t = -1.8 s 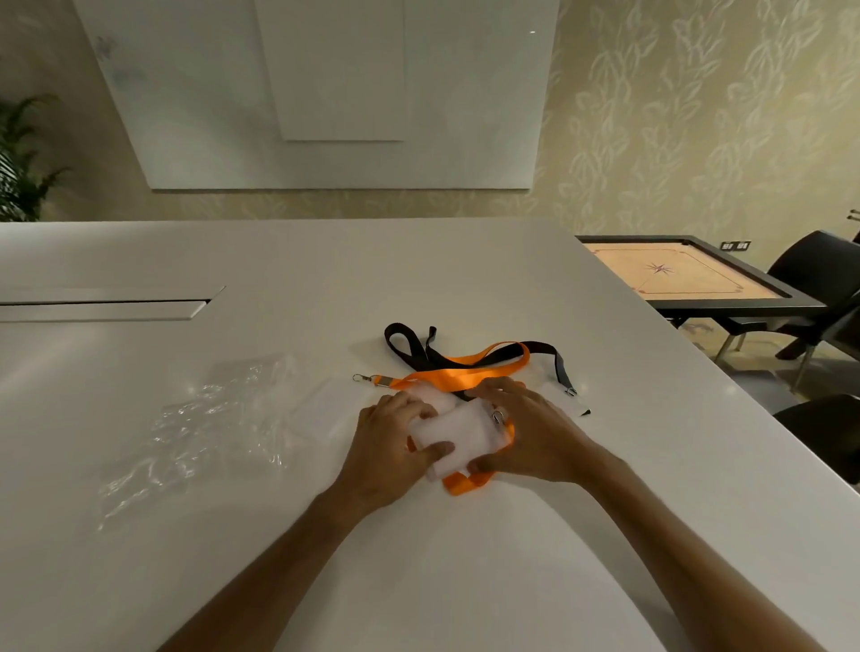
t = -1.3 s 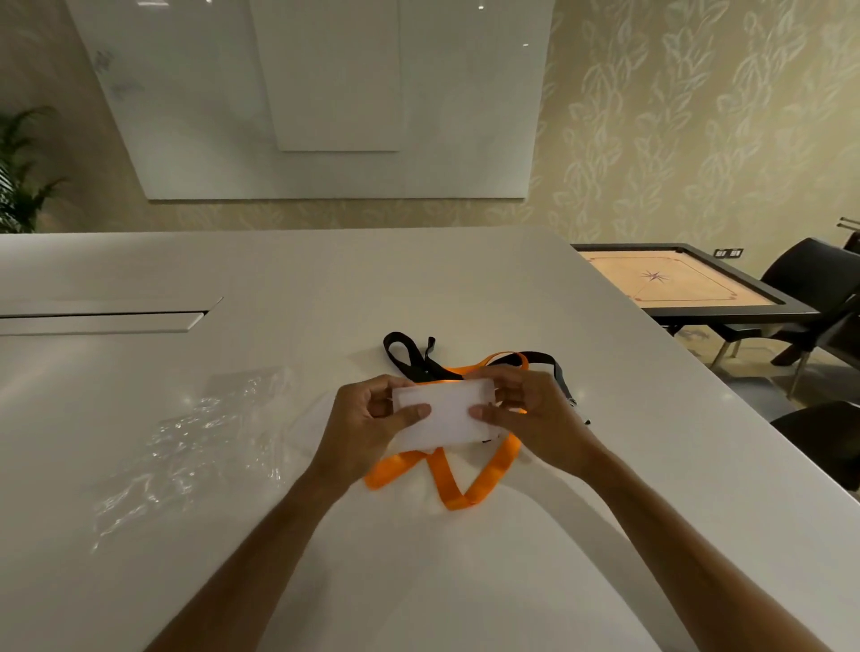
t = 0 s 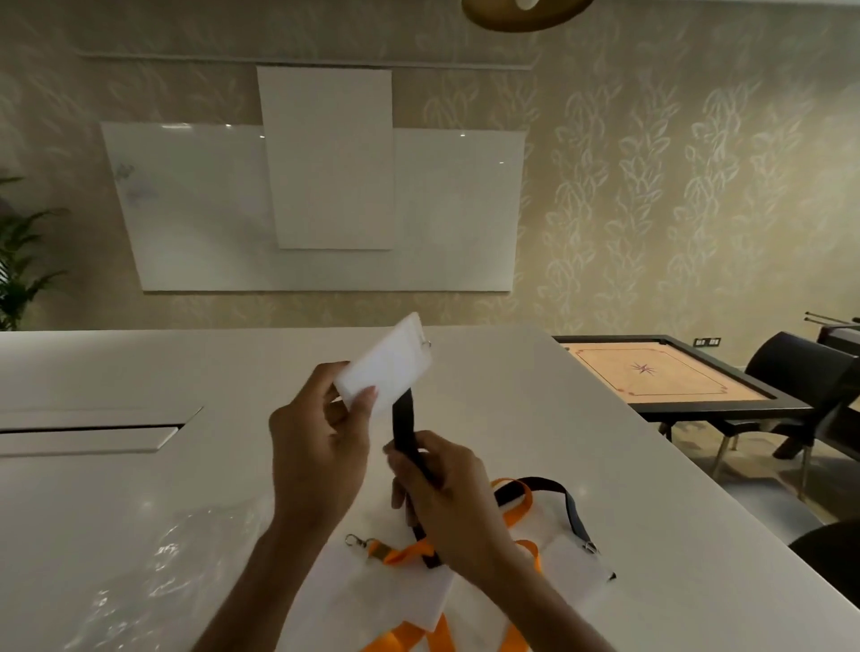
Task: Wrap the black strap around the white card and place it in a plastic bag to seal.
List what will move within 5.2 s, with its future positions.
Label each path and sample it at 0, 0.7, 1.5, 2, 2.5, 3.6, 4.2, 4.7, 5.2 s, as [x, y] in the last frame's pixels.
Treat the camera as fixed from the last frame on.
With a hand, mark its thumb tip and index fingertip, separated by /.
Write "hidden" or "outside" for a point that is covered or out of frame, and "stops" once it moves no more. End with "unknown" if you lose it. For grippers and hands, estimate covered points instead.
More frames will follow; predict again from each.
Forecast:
white card holder: [384, 366] [465, 488] [419, 394] [380, 379] [451, 473] [377, 381] [407, 426] [419, 423] [421, 417]
black lanyard strap: [407, 437] [471, 438] [433, 453] [424, 435] [466, 427] [393, 394] [423, 423] [422, 424] [432, 415]
left hand: [370, 386]/[360, 371] [431, 482]/[448, 467] [398, 414]/[396, 381] [364, 390]/[356, 370] [419, 472]/[437, 452] [358, 393]/[346, 374] [400, 429]/[383, 374] [403, 429]/[422, 379] [406, 414]/[413, 370]
right hand: [396, 452]/[387, 458] [472, 409]/[476, 402] [401, 479]/[401, 428] [417, 441]/[405, 468] [510, 372]/[475, 368] [431, 432]/[432, 401] [452, 409]/[438, 393] [429, 430]/[415, 426] [455, 406]/[437, 396]

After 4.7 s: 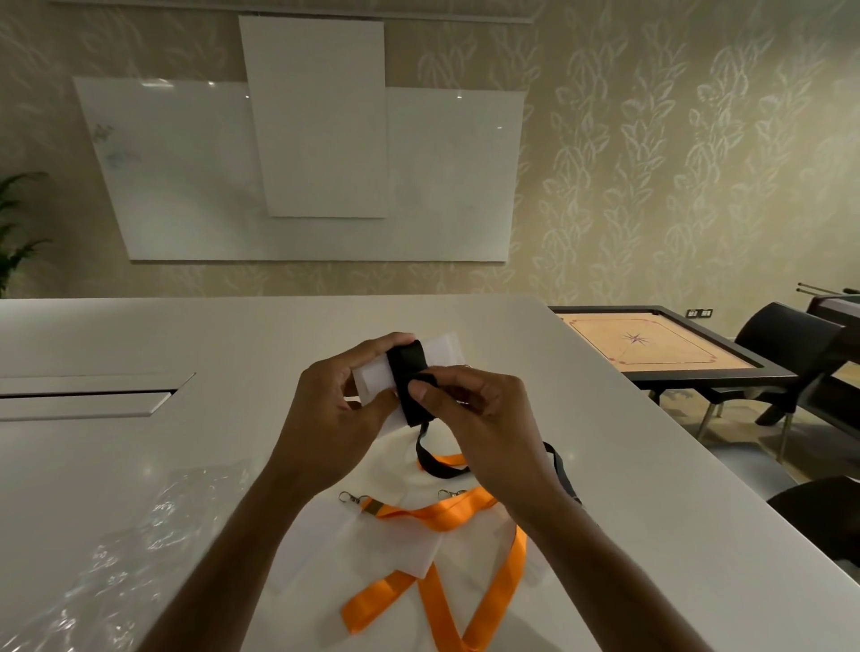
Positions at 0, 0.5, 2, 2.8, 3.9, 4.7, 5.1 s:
white card holder: [408, 379] [411, 373] [424, 379] [417, 394] [382, 369] [362, 362] [407, 386]
black lanyard strap: [413, 382] [423, 373] [428, 380] [423, 390] [385, 374] [372, 373] [413, 393]
left hand: [393, 386]/[412, 336] [396, 371]/[402, 327] [413, 363]/[415, 332] [388, 371]/[405, 355] [346, 359]/[367, 334] [329, 350]/[333, 306] [374, 375]/[405, 362]
right hand: [419, 386]/[405, 381] [445, 362]/[427, 351] [454, 362]/[444, 352] [409, 411]/[410, 382] [396, 433]/[440, 345] [416, 416]/[408, 409] [447, 372]/[435, 358]

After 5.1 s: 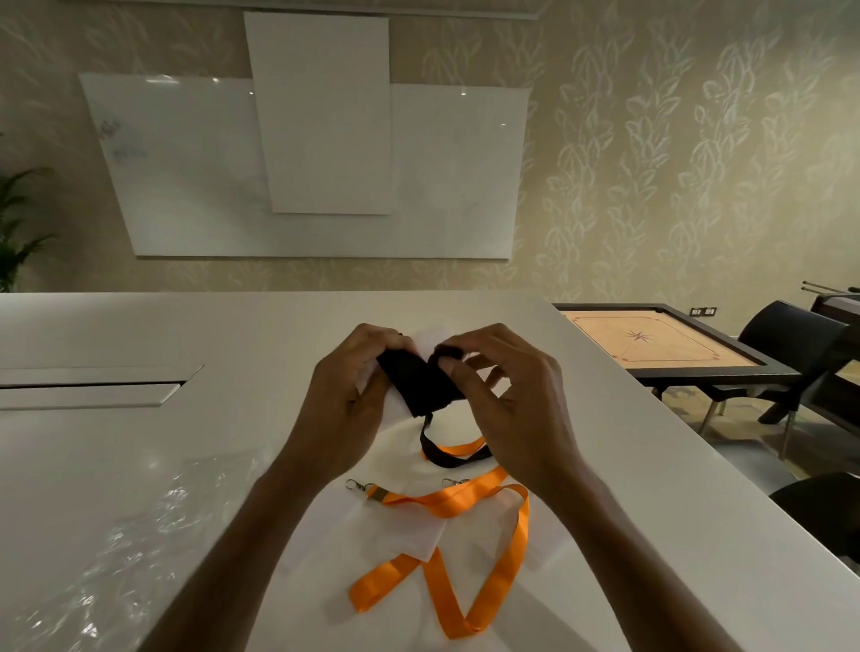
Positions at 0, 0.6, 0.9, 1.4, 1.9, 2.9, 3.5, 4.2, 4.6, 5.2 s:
white card holder: [414, 374] [419, 374] [412, 377] [414, 382] [410, 399] [398, 616] outside outside stops
black lanyard strap: [419, 380] [418, 373] [415, 374] [416, 373] [410, 397] [396, 607] [369, 650] [381, 649] stops
clear plastic zip bag: hidden hidden hidden hidden hidden [183, 582] [194, 556] [321, 573] [337, 583] [359, 591]
left hand: [382, 363]/[412, 350] [406, 365]/[426, 343] [385, 366]/[411, 345] [381, 363]/[405, 343] [376, 379]/[408, 364] [256, 561]/[224, 558] [245, 583]/[234, 577] [325, 573]/[327, 573] [403, 619]/[372, 598] outside/[367, 517]
right hand: [452, 359]/[441, 346] [438, 368]/[428, 354] [403, 395]/[409, 365] [411, 385]/[415, 369] [410, 432]/[430, 330] outside/[415, 552] outside/[383, 540] [387, 557]/[385, 538] [393, 556]/[375, 556] [374, 578]/[357, 568]

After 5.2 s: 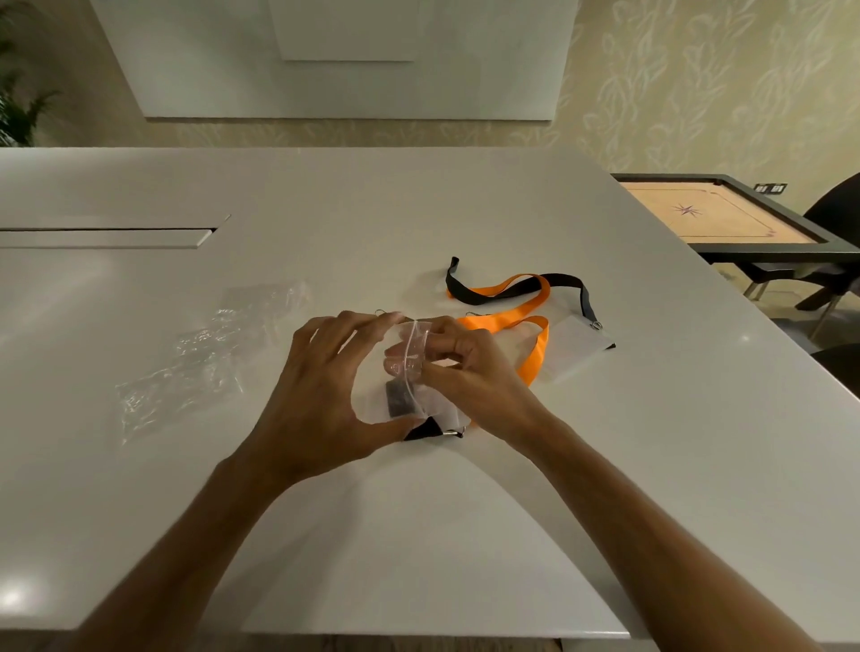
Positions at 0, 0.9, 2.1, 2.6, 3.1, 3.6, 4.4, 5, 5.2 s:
white card holder: [427, 407] [419, 394] [381, 401] [369, 387] [362, 394] [358, 410] [369, 379] [392, 381] [384, 379]
black lanyard strap: [410, 410] [411, 397] [369, 412] [360, 403] [352, 419] [349, 425] [363, 398] [392, 398] [384, 394]
clear plastic zip bag: [390, 370] [332, 391] [346, 410] [365, 386] [362, 389] [353, 412] [367, 384] [391, 383] [385, 381]
left hand: [422, 417]/[395, 316] [358, 426]/[338, 344] [378, 449]/[364, 371] [407, 422]/[365, 343] [410, 425]/[372, 344] [382, 352]/[384, 353] [364, 316]/[374, 315] [372, 325]/[384, 328] [367, 320]/[377, 323]
right hand: [402, 364]/[388, 357] [413, 428]/[425, 360] [387, 400]/[386, 357] [398, 367]/[407, 361] [399, 391]/[389, 386] [414, 380]/[400, 368] [429, 358]/[423, 361] [441, 338]/[446, 324] [437, 341]/[435, 341]

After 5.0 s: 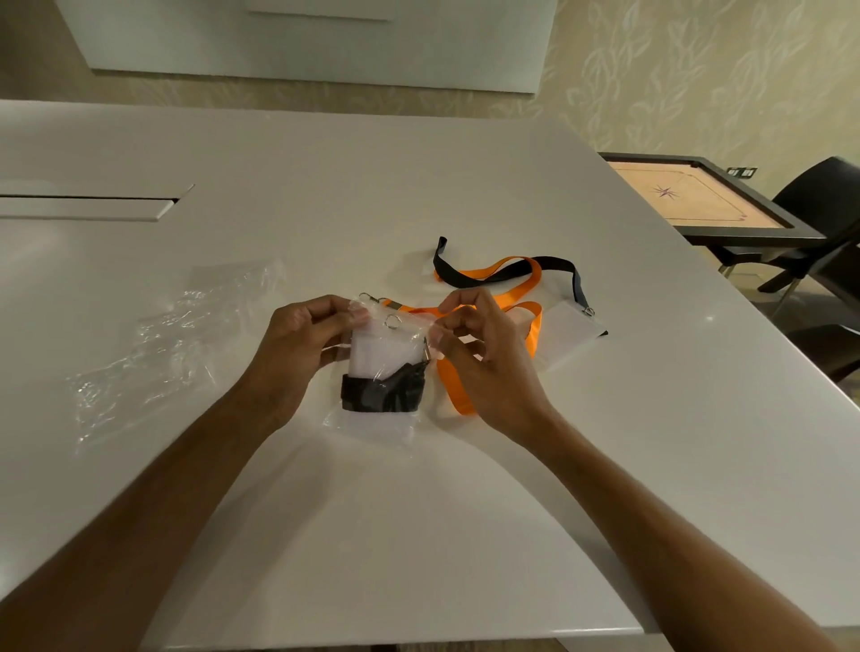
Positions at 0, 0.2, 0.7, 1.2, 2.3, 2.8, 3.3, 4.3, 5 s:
white card holder: [384, 375] [376, 373] [385, 371] [380, 371] [375, 369] [371, 372] [318, 326] [50, 295] outside
black lanyard strap: [383, 391] [373, 388] [382, 387] [379, 385] [372, 386] [369, 387] [320, 336] [50, 294] outside
clear plastic zip bag: [382, 375] [375, 373] [383, 373] [380, 371] [375, 369] [371, 371] [315, 326] [49, 292] outside
left hand: [359, 312]/[373, 316] [354, 306]/[366, 310] [352, 307]/[361, 308] [343, 306]/[353, 304] [346, 302]/[358, 294] [346, 302]/[354, 298] [278, 263]/[281, 266] outside outside
right hand: [434, 327]/[440, 312] [430, 330]/[428, 329] [437, 330]/[431, 333] [436, 329]/[434, 334] [437, 330]/[431, 333] [429, 327]/[422, 332] [311, 360]/[330, 276] [47, 305]/[65, 269] outside

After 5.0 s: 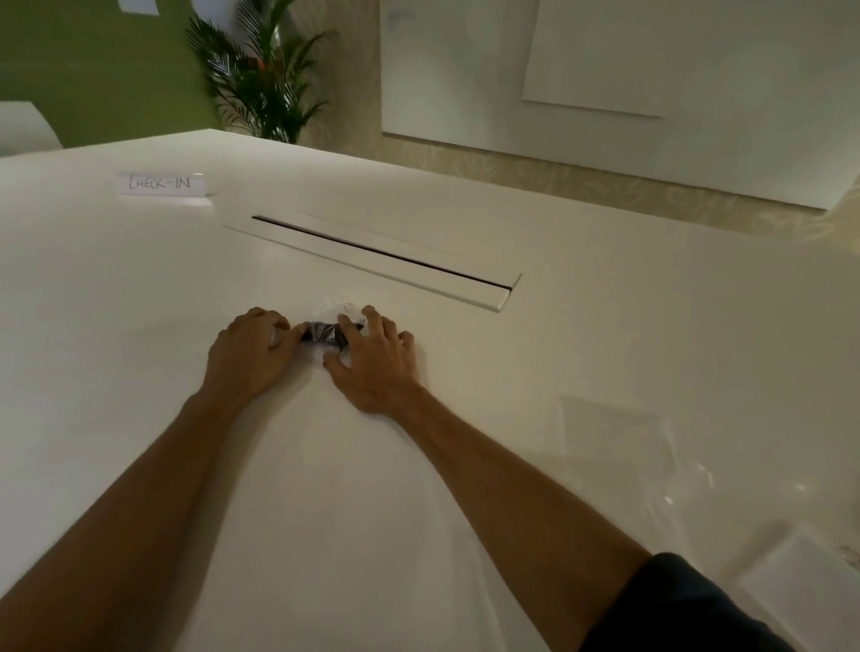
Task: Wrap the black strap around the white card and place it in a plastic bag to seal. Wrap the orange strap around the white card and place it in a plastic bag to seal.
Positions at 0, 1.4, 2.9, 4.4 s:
white card holder: [329, 333] [253, 253] [253, 253] hidden
black lanyard strap: [328, 333] [253, 254] [253, 254] hidden
clear plastic zip bag: [331, 329] [256, 253] [256, 253] hidden
white card holder: [809, 591] [809, 591] [809, 591] outside
left hand: [298, 324]/[288, 332] [238, 278]/[231, 280] outside/[744, 558] outside/[848, 343]
right hand: [329, 350]/[344, 317] [264, 276]/[277, 294] outside outside/[844, 447]

